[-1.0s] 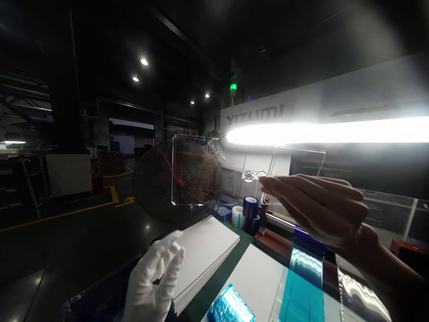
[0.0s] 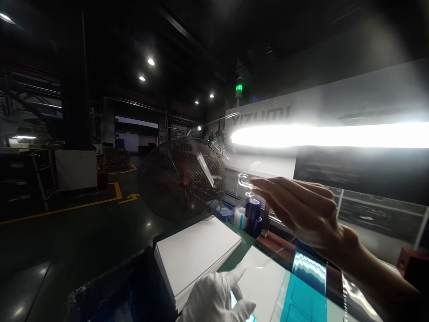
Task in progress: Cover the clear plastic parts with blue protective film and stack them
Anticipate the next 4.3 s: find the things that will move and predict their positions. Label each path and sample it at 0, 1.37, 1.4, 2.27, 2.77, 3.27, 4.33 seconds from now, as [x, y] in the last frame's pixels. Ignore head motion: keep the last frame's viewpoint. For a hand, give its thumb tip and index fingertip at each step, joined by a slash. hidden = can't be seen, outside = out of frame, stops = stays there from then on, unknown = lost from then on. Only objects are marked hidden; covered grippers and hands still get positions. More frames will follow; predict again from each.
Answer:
clear plastic plate: [213, 165] [235, 190] [236, 190] [241, 223] [255, 291] outside outside
clear plastic plate: [285, 183] [353, 194] [357, 195] [355, 227] outside outside outside
clear wavy plastic sprue: [246, 181] [292, 192] [293, 193] [296, 226] [294, 317] outside outside
left hand: [253, 298]/[243, 258] [242, 313]/[238, 282] [243, 312]/[239, 282] [210, 275]/[206, 260] outside/[247, 262] outside/[252, 278] outside
right hand: [263, 194]/[253, 191] [310, 216]/[302, 214] [312, 218]/[305, 215] [318, 258]/[309, 252] outside outside outside/[323, 318]

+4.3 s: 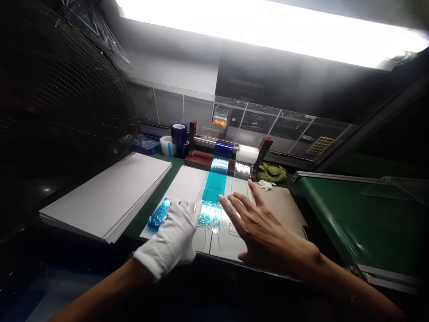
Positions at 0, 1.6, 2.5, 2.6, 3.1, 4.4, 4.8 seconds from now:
clear plastic plate: [191, 225] [234, 224] [226, 272] [224, 277] [222, 285] [226, 242] [248, 226]
clear plastic plate: [245, 224] [265, 207] stops
clear wavy plastic sprue: [218, 219] [258, 198] stops
slim metal utility knife: hidden [270, 233] [243, 267] [241, 270] [237, 283] [281, 243] [281, 243]
left hand: [194, 245]/[197, 211] [233, 219]/[244, 221] [231, 310]/[232, 231] [228, 316]/[232, 234] outside/[233, 238] [210, 219]/[241, 231] [220, 217]/[239, 226]
right hand: [241, 251]/[221, 196] [276, 232]/[274, 234] outside/[236, 276] outside/[234, 281] outside/[243, 303] [230, 266]/[233, 216] [238, 240]/[240, 205]

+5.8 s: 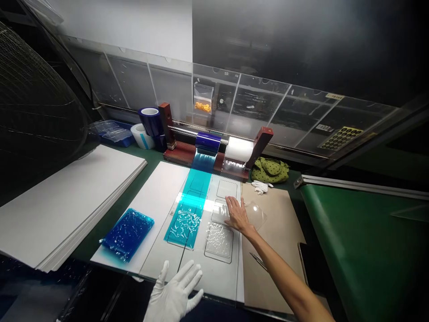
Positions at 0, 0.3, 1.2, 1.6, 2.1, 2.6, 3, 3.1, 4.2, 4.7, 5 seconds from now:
clear plastic plate: [255, 214] [255, 214] [204, 249] [187, 282] [168, 296] [173, 294] [184, 302] [180, 295] hidden hidden hidden
clear wavy plastic sprue: hidden hidden [228, 238] [205, 283] [186, 303] [185, 303] [193, 312] [192, 305] hidden hidden hidden
slim metal utility knife: [259, 262] [259, 262] [259, 262] [259, 262] [259, 262] [259, 262] [259, 262] [259, 262] [259, 262] [259, 262] [269, 271]
left hand: [172, 267]/[194, 262] [173, 262]/[193, 256] [214, 290]/[185, 233] [192, 313]/[164, 272] outside/[174, 276] outside/[178, 278] outside/[171, 294] outside/[182, 280] unknown
right hand: [226, 220]/[225, 198] [230, 212]/[232, 195] [239, 235]/[233, 237] [226, 272]/[217, 275] [182, 307]/outside [182, 314]/outside [188, 316]/outside [187, 314]/outside outside [284, 284]/[281, 279] [260, 265]/[260, 261]

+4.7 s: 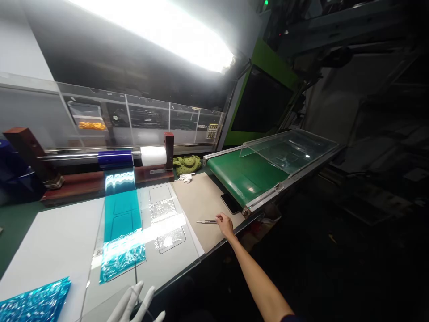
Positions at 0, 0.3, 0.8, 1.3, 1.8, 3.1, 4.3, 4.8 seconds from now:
clear plastic plate: hidden hidden [121, 319] outside outside outside hidden [206, 309]
slim metal utility knife: [209, 221] [210, 224] [165, 278] [163, 302] [164, 311] [183, 294] [219, 212] [219, 212]
red air gun with metal nozzle: hidden hidden hidden hidden hidden hidden [257, 226] [285, 227]
right hand: [216, 219]/[215, 219] [202, 222]/[201, 221] [164, 276]/[158, 296] outside outside outside/[184, 304] [251, 220]/[249, 221] [278, 222]/[273, 224]

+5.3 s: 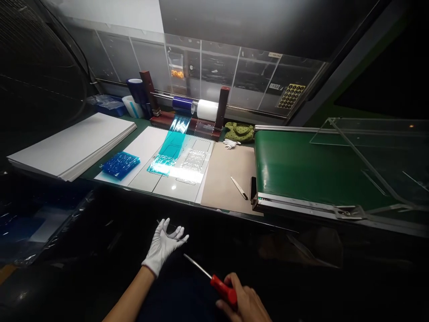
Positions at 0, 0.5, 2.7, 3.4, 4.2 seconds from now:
clear plastic plate: [171, 232] [159, 240] [85, 207] [104, 167] [174, 146]
red air gun with metal nozzle: [223, 288] [210, 269] hidden hidden hidden
left hand: [166, 220]/[169, 219] [152, 230]/[158, 228] [94, 201]/[101, 190] [129, 178]/[115, 159] [176, 159]/[164, 142]
right hand: [220, 300]/[223, 286] [208, 290]/[212, 285] unknown

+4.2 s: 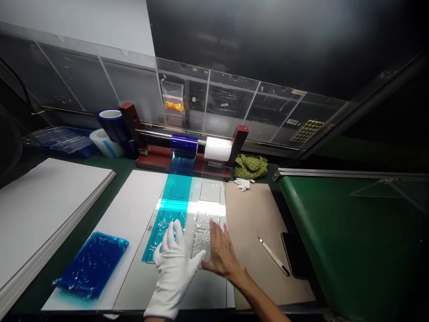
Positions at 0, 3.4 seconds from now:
clear plastic plate: [196, 240] [200, 204]
blue protective film strip: [172, 204] [169, 232]
left hand: [195, 248]/[174, 222] [134, 307]/[136, 296]
right hand: [204, 258]/[210, 220] outside

